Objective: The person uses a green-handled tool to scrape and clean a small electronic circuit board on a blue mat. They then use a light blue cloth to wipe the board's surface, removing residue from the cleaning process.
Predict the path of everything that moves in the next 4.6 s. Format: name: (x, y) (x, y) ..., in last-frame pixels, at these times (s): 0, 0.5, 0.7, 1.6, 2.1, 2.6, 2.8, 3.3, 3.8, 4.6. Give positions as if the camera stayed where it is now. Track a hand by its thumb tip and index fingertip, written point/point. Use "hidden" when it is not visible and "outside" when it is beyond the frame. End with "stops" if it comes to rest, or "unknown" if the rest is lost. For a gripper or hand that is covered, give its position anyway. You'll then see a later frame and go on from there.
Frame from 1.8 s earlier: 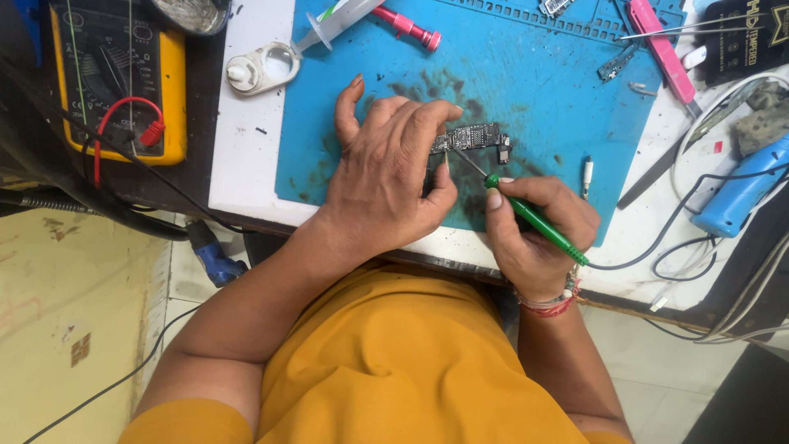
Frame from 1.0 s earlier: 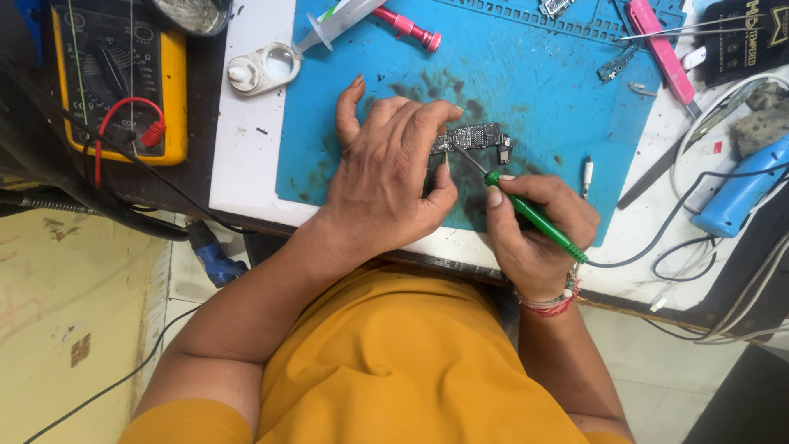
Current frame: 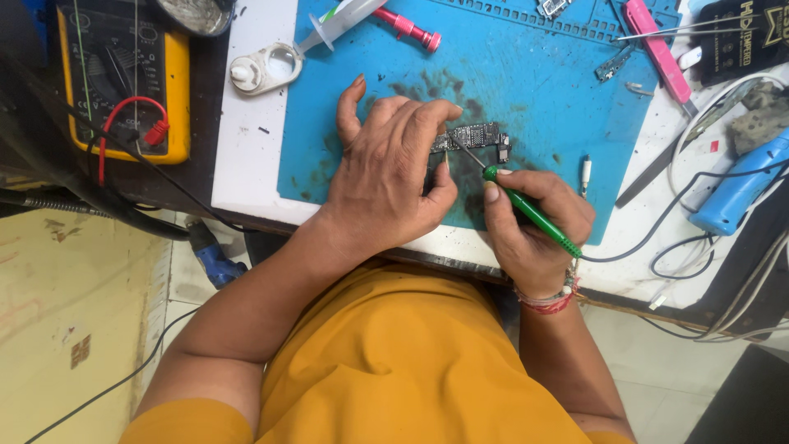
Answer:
green-handled soldering iron: (519, 202) (556, 197) (567, 193) (530, 210) (529, 210) (532, 209) (531, 209) (530, 208) stops
small circuit board: (465, 138) (446, 145) (447, 152) (454, 145) stops
left hand: (441, 168)/(453, 110) (458, 177)/(460, 124) (431, 176)/(450, 133) (450, 169)/(446, 141) stops
right hand: (495, 183)/(505, 177) (536, 178)/(553, 170) (548, 180)/(566, 170) (507, 187)/(516, 186) (506, 187)/(516, 188) (507, 186)/(518, 185) (507, 185)/(517, 184) stops

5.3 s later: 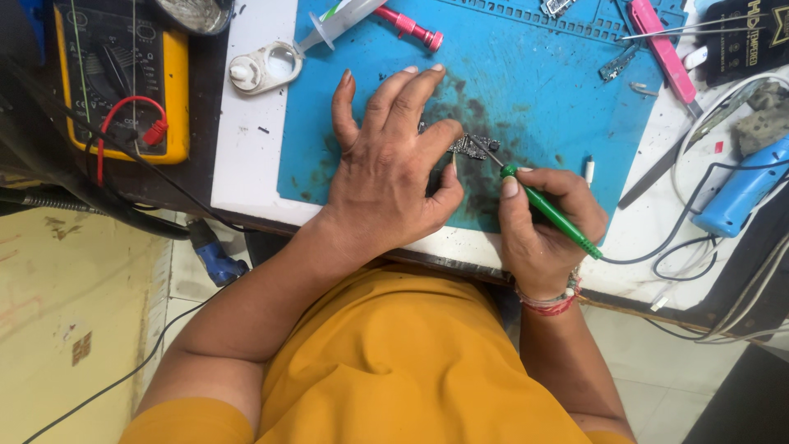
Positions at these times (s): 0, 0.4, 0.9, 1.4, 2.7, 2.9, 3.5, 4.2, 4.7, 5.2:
green-handled soldering iron: (538, 200) (537, 202) (532, 204) (533, 203) (553, 205) (569, 200) (543, 211) (538, 208) stops
right hand: (513, 178)/(524, 174) (514, 179)/(523, 176) (512, 181)/(522, 177) (510, 180)/(520, 177) (531, 183)/(540, 181) (556, 184)/(564, 179) (523, 186)/(534, 188) (517, 183)/(528, 185) stops

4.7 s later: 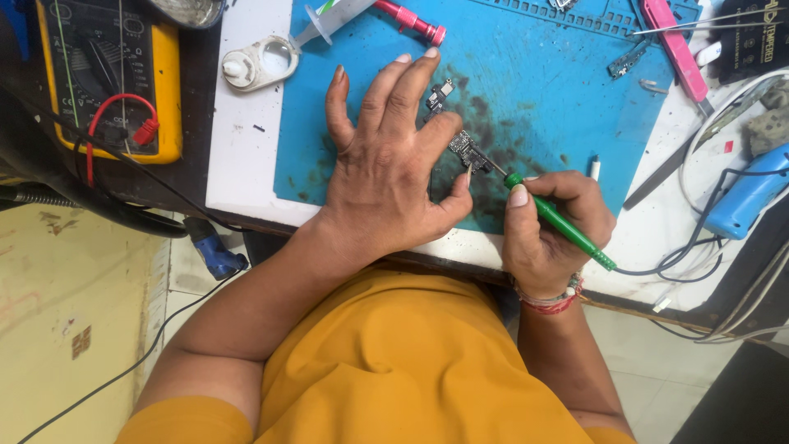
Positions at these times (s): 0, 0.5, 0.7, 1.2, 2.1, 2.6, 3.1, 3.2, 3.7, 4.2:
green-handled soldering iron: (545, 211) (541, 209) (541, 209) (541, 210) (539, 210) (540, 212) (538, 211) (539, 212) (538, 213) (560, 214)
left hand: (464, 177)/(449, 136) (464, 178)/(447, 136) (463, 179)/(447, 135) (461, 179)/(448, 134) (461, 179)/(447, 134) (460, 179)/(447, 133) (460, 180)/(447, 133) (460, 179)/(447, 133) (459, 180)/(447, 134) (443, 182)/(449, 127)
right hand: (524, 185)/(534, 186) (520, 185)/(531, 187) (520, 185)/(531, 187) (519, 185)/(531, 187) (518, 185)/(528, 187) (516, 187)/(528, 189) (515, 187)/(526, 189) (516, 187)/(527, 189) (515, 188)/(527, 190) (544, 191)/(553, 194)

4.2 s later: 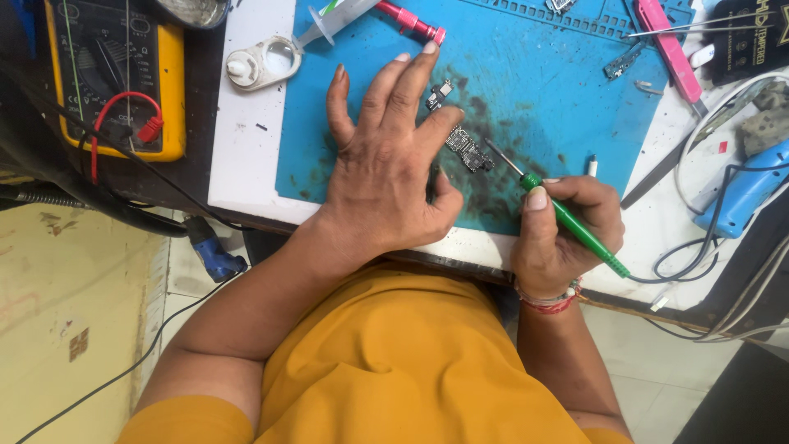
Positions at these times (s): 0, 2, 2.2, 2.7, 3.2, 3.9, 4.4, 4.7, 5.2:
green-handled soldering iron: (560, 212) (531, 206) stops
left hand: (443, 180)/(449, 126) (465, 180)/(447, 128) stops
right hand: (543, 189)/(552, 193) (508, 184)/(519, 184) (508, 184)/(519, 185) (510, 183)/(521, 184) stops

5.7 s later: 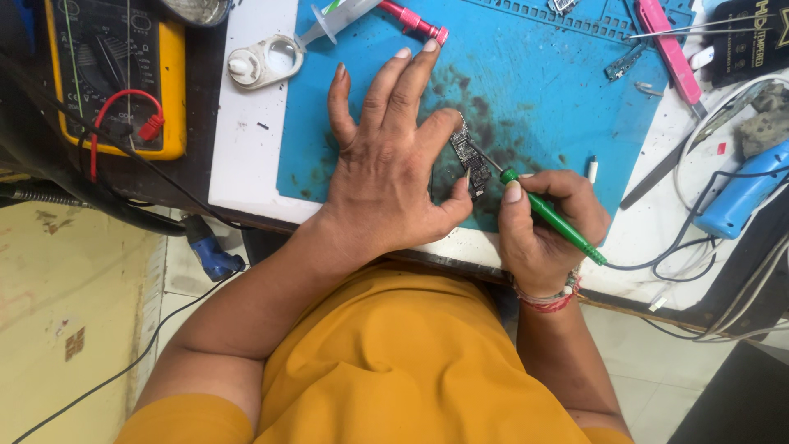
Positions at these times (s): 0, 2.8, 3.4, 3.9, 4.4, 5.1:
small circuit board: (464, 147) (494, 151) (499, 142) (488, 139) stops
metal tweezers: (715, 28) hidden hidden hidden (788, 65) (644, 227)
light blue cloth: hidden hidden hidden hidden (694, 63) (482, 220)
left hand: (464, 179)/(447, 125) (506, 191)/(481, 111) (501, 188)/(499, 93) (506, 189)/(495, 93) (522, 198)/(519, 111) (491, 238)/(498, 225)
right hand: (517, 180)/(529, 183) outside (784, 41)/(788, 16) unknown

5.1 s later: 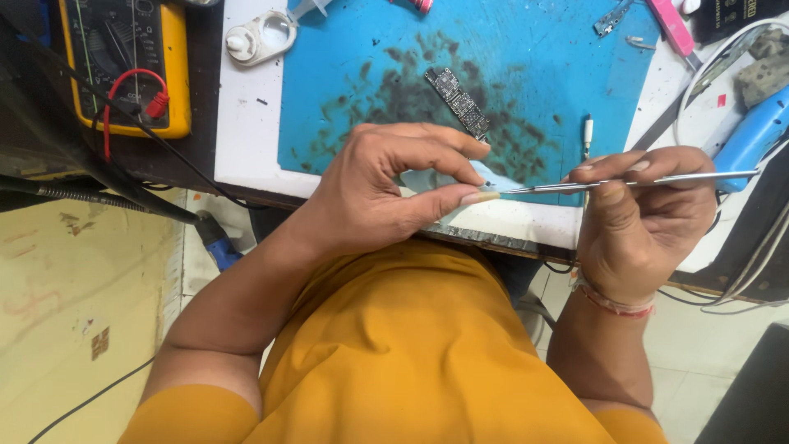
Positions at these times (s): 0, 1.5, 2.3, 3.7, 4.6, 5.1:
metal tweezers: (629, 183) (581, 201) (526, 178) (500, 217) (531, 167) (547, 142)
light blue cloth: (456, 180) (445, 183) (444, 199) (458, 213) (488, 216) (563, 131)
left hand: (465, 198)/(473, 184) (448, 140)/(453, 126) (462, 162)/(456, 134) (471, 195)/(471, 187) (461, 276)/(462, 239) (458, 141)/(442, 73)
right hand: (608, 180)/(634, 178) (569, 204)/(594, 195) (527, 179)/(533, 163) (478, 215)/(498, 193) (486, 246)/(464, 216) (511, 124)/(513, 111)

